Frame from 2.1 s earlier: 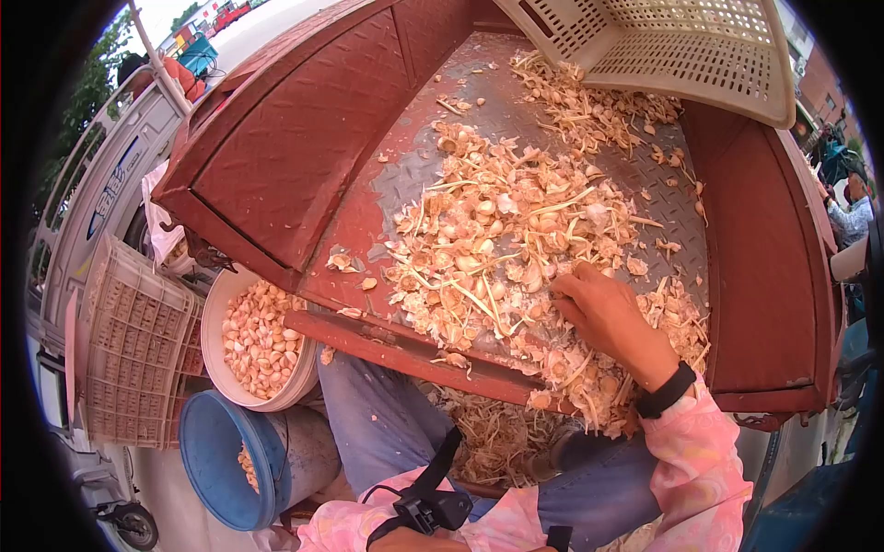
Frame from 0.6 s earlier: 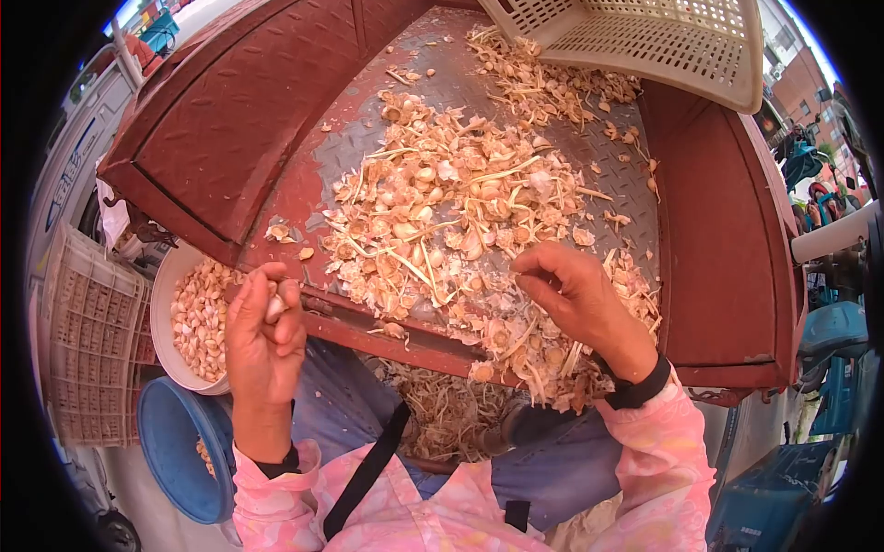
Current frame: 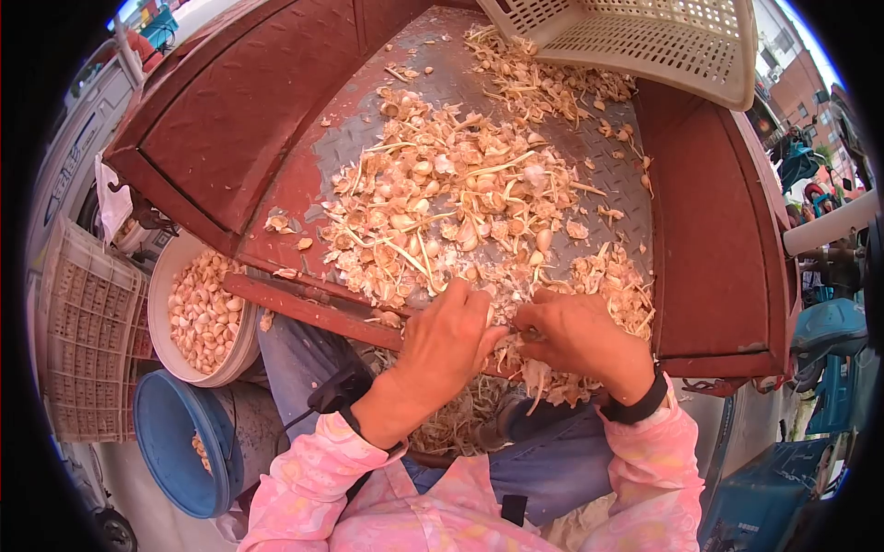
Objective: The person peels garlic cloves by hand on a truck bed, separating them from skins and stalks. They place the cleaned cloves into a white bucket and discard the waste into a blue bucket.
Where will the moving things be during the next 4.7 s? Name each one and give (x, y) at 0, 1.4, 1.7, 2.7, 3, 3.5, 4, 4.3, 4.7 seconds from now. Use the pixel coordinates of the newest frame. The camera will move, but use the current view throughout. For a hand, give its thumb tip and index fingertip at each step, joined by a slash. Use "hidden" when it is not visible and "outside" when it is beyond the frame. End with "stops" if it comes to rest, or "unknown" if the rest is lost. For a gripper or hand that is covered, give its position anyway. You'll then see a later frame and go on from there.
pale garlic clove: hidden hidden hidden hidden (498, 243) (485, 249) (456, 268) (462, 288) (466, 291)
left hand: (484, 328)/(481, 309) (465, 299)/(474, 295) (466, 310)/(476, 310) (407, 268)/(408, 250) (469, 261)/(472, 252) (476, 234)/(479, 234) (468, 265)/(474, 245) (469, 293)/(452, 230) (463, 299)/(461, 236)
right hand: (533, 343)/(531, 324) (492, 322)/(500, 302) (490, 332)/(501, 319) (494, 255)/(483, 237) (537, 249)/(530, 233) (495, 267)/(494, 248) (495, 274)/(497, 259) (487, 291)/(476, 273) (482, 293)/(484, 278)

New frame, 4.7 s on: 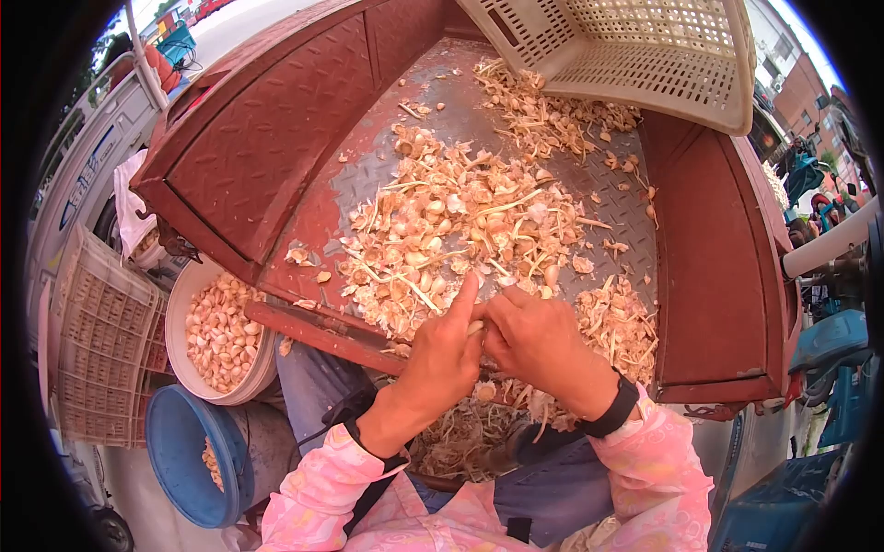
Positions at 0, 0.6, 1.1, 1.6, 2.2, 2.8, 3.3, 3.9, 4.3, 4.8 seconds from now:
small garlic clove: hidden hidden (440, 275) (447, 299) hidden hidden hidden hidden hidden hidden
yellowish garlic clove: hidden hidden hidden hidden hidden (460, 262) (383, 328) (410, 336) (427, 341) (444, 357)
curved cream garlic clove: hidden hidden hidden hidden hidden hidden hidden (457, 282) (444, 319) (463, 339)
left hand: (472, 334)/(471, 276) (403, 306)/(418, 294) (440, 278)/(452, 270) (446, 312)/(455, 297) (415, 325)/(425, 323) (419, 299)/(441, 299) (389, 286)/(406, 289) (433, 280)/(448, 276) (431, 307)/(447, 290) (447, 321)/(462, 309)
right hand: (489, 329)/(491, 315) (476, 242)/(476, 237) (458, 289)/(449, 266) (460, 301)/(462, 292) (501, 263)/(485, 230) (465, 267)/(463, 263) (450, 229)/(447, 218) (459, 295)/(455, 269) (450, 329)/(434, 300) (475, 331)/(461, 315)

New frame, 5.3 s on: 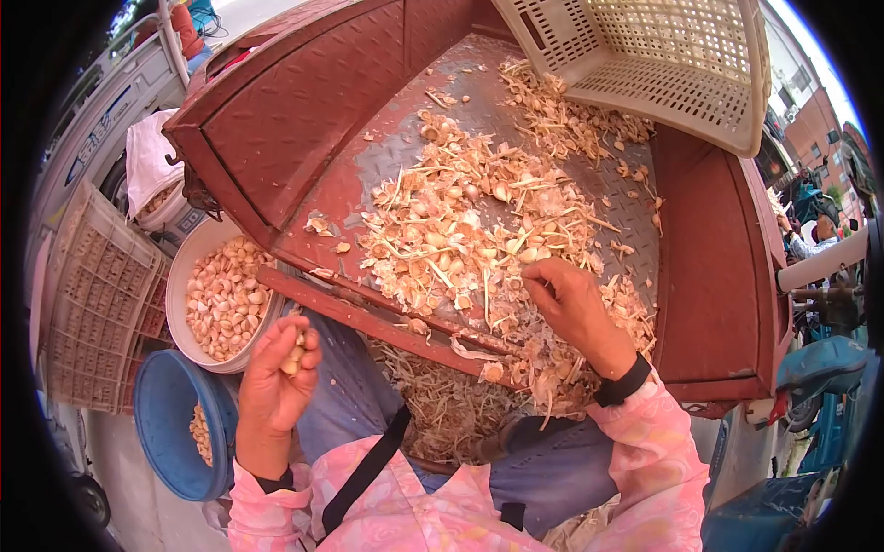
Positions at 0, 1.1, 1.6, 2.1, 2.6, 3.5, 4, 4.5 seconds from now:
cream garlic clove: hidden hidden hidden hidden (502, 257) (492, 268) (473, 303) (469, 303)
left hand: (285, 328)/(300, 319) (457, 298)/(470, 291) (477, 284)/(492, 282) (476, 276)/(495, 287) (471, 272)/(489, 277) (321, 299)/(337, 289) (465, 302)/(473, 303) (470, 309)/(474, 299)
right hand: (531, 285)/(528, 280) (541, 239)/(540, 218) (534, 244)/(529, 230) (539, 227)/(538, 221) (508, 263)/(507, 264) (499, 262)/(488, 258) (480, 288)/(482, 290) (488, 322)/(498, 313)

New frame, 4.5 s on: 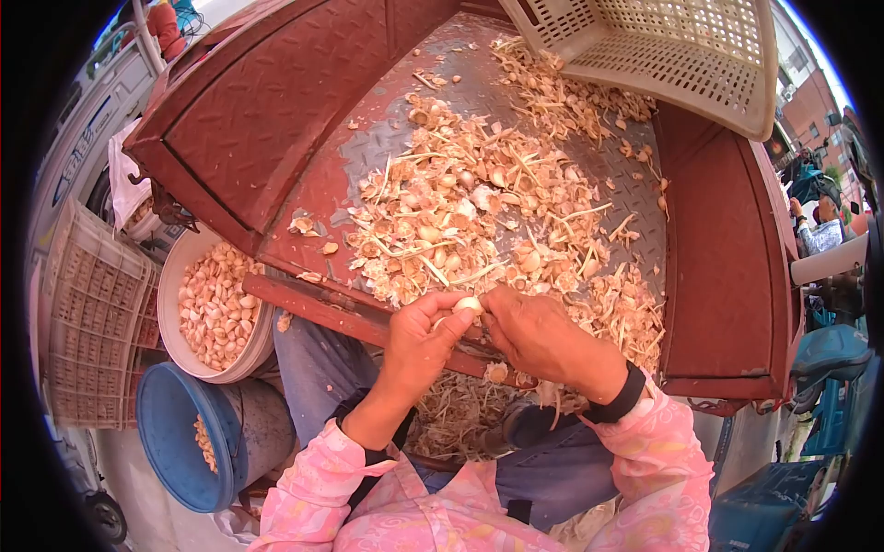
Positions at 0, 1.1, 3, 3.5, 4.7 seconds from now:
left hand: (470, 312)/(474, 300) (145, 365)/(149, 363) outside (417, 310)/(402, 265) (366, 274)/(367, 249)
right hand: (490, 325)/(500, 315) (529, 261)/(521, 240) (513, 265)/(516, 257) (479, 290)/(485, 290) (535, 275)/(537, 263)

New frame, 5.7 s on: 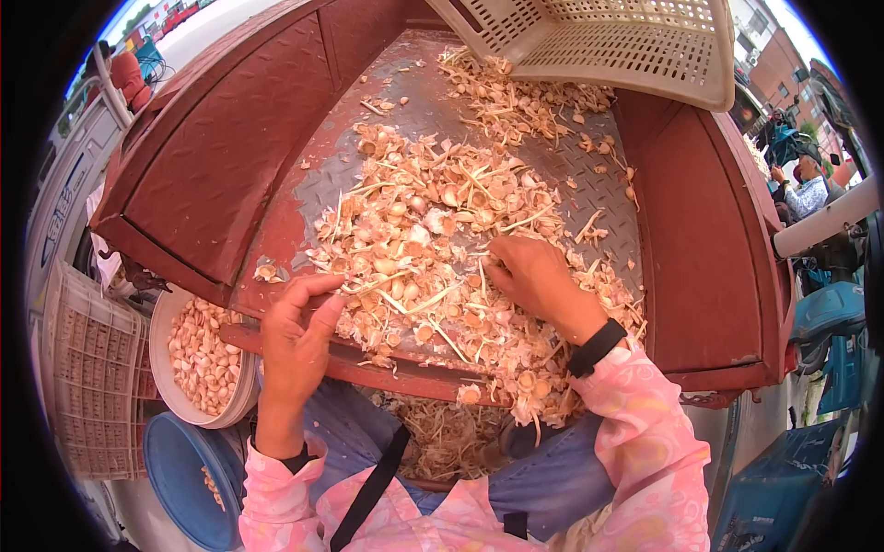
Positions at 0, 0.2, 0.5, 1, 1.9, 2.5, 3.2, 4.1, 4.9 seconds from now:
yellowish garlic clove: hidden (465, 290) (449, 308) (429, 331) (175, 437) hidden hidden hidden hidden
cream garlic clove: hidden hidden hidden hidden hidden (459, 328) (435, 337) hidden hidden
papery garlic clove: hidden hidden hidden hidden hidden hidden hidden (540, 285) (453, 345)
left hand: (336, 302)/(338, 279) (459, 296)/(460, 277) (440, 305)/(448, 297) (423, 331)/(435, 314) (173, 435)/(172, 427) (462, 343)/(456, 311) (442, 341)/(438, 324) (139, 378)/(142, 374) (457, 347)/(465, 332)
right hand: (490, 268)/(503, 261) (468, 291)/(479, 296) (468, 281)/(473, 272) (454, 339)/(447, 317) (542, 285)/(538, 268) (470, 321)/(485, 317) (460, 357)/(446, 331) (542, 291)/(541, 280) (477, 360)/(473, 347)

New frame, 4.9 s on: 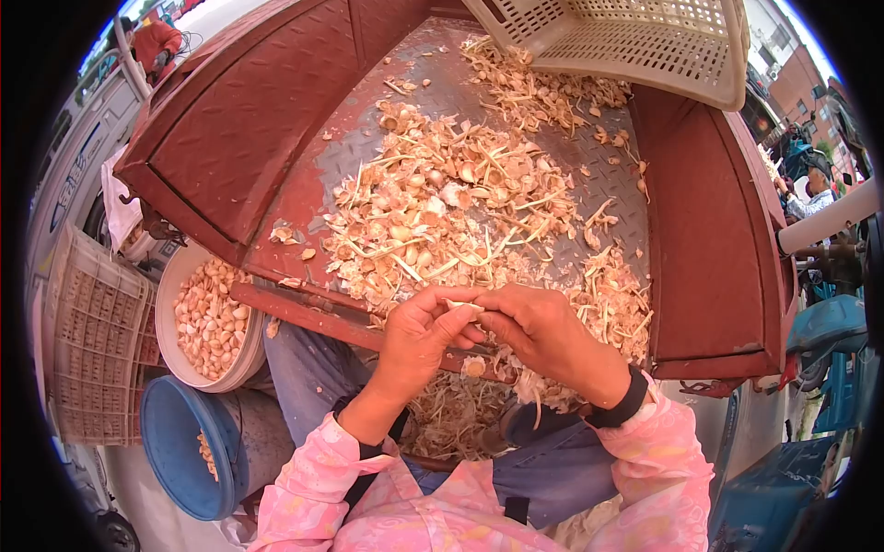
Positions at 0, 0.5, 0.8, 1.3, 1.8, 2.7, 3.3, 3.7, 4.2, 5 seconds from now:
papery garlic clove: (464, 306) (460, 326) (463, 339) (469, 331) (322, 285) hidden hidden hidden hidden hidden
left hand: (468, 309)/(476, 297) (462, 324)/(463, 319) (454, 333)/(457, 327) (462, 326)/(469, 317) (309, 285)/(311, 275) (505, 361)/(512, 326) (421, 293)/(441, 283) (399, 356)/(421, 327) (426, 342)/(446, 336) (223, 332)/(248, 333)
right hand: (487, 322)/(484, 309) (467, 338)/(486, 321) (496, 314)/(498, 306) (535, 296)/(533, 283) (573, 275)/(575, 261) (537, 304)/(541, 294) (549, 208)/(545, 178) (553, 237)/(555, 233) (544, 267)/(542, 252) (533, 230)/(531, 215)

